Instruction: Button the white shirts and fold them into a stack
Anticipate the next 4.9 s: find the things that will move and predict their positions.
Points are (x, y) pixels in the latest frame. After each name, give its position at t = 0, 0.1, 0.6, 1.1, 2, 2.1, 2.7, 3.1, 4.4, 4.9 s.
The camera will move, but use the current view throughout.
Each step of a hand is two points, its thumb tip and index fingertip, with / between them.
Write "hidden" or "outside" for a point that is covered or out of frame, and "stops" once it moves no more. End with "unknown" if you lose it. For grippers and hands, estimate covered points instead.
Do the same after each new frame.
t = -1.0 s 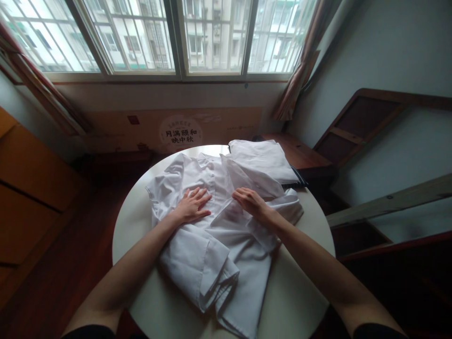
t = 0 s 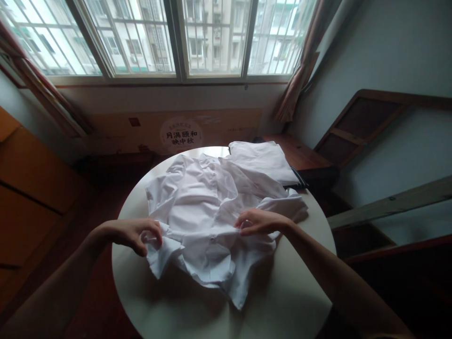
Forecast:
white button-up shirt: (212, 217) (212, 217) (213, 223) (212, 203) (214, 206) (215, 206) (214, 206) (214, 206) (215, 206) (210, 204)
left hand: (146, 251)/(160, 244) (163, 227)/(174, 216) (185, 193)/(182, 196) (184, 178)/(184, 174) (215, 190)/(216, 191) (215, 189)/(216, 190) (215, 190)/(216, 191) (217, 191)/(219, 189) (208, 184)/(205, 186) (218, 198)/(216, 197)
right hand: (241, 229)/(236, 229) (238, 209)/(235, 205) (276, 188)/(275, 189) (262, 155)/(266, 147) (217, 193)/(216, 194) (218, 193)/(216, 194) (220, 191)/(217, 193) (219, 188)/(218, 191) (232, 180)/(231, 184) (221, 207)/(220, 205)

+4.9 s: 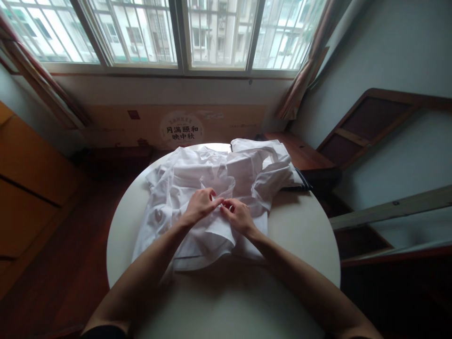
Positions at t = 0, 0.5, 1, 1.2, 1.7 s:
right hand: (222, 209)/(220, 207) (220, 204)/(220, 204) (214, 201)/(214, 202) (215, 202)/(216, 205) (218, 200)/(218, 203)

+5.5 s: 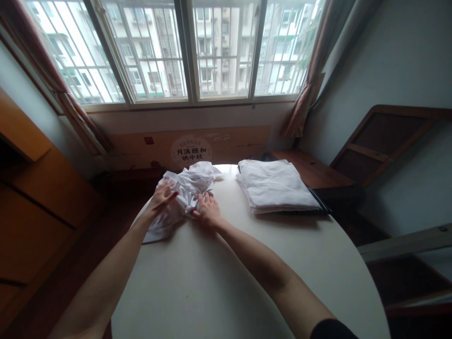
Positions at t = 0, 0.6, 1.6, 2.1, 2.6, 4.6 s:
white button-up shirt: (274, 185) (276, 189) (280, 223) (268, 247) (248, 274) (238, 251)
right hand: (192, 212)/(200, 194) (262, 190)/(272, 182) (264, 266)/(264, 267) (267, 235)/(266, 217) (239, 226)/(246, 228) (241, 249)/(239, 249)

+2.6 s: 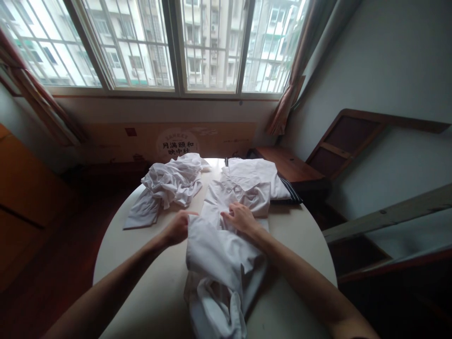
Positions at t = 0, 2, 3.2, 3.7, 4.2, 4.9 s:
right hand: (223, 214)/(230, 216) (224, 234)/(222, 235) (217, 193)/(216, 195) (218, 191)/(216, 193) (217, 191)/(215, 194) (225, 190)/(225, 189)

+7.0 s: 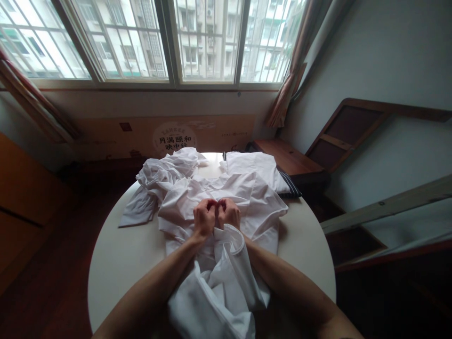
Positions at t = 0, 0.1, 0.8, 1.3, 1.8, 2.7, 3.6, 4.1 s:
left hand: (215, 204)/(217, 204) (215, 204)/(218, 204) (215, 205)/(216, 206) (215, 206)/(219, 207) (210, 201)/(206, 201) (210, 191)/(204, 178) (143, 194)/(149, 185) (209, 209)/(209, 209)
right hand: (221, 206)/(216, 204) (221, 205)/(216, 204) (220, 204)/(217, 205) (220, 208)/(214, 207) (228, 209)/(230, 195) (219, 199)/(219, 189) (266, 211)/(263, 217) (216, 205)/(211, 204)

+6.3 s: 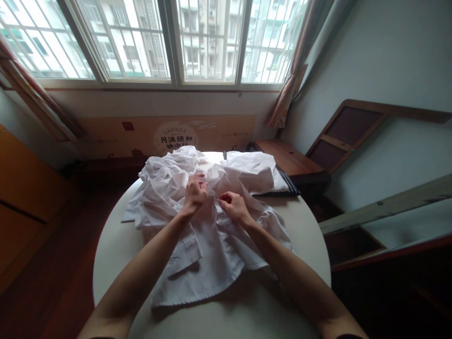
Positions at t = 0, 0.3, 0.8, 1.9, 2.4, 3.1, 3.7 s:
left hand: (206, 182)/(205, 177) (219, 201)/(215, 203) (218, 202)/(215, 204) (215, 202)/(217, 199) (199, 192)/(199, 190) (194, 188)/(192, 186) (198, 189)/(196, 187)
right hand: (220, 202)/(218, 201) (221, 204)/(218, 203) (216, 203)/(215, 204) (216, 200)/(216, 204) (231, 193)/(231, 196) (219, 267)/(213, 261) (209, 216)/(207, 215)

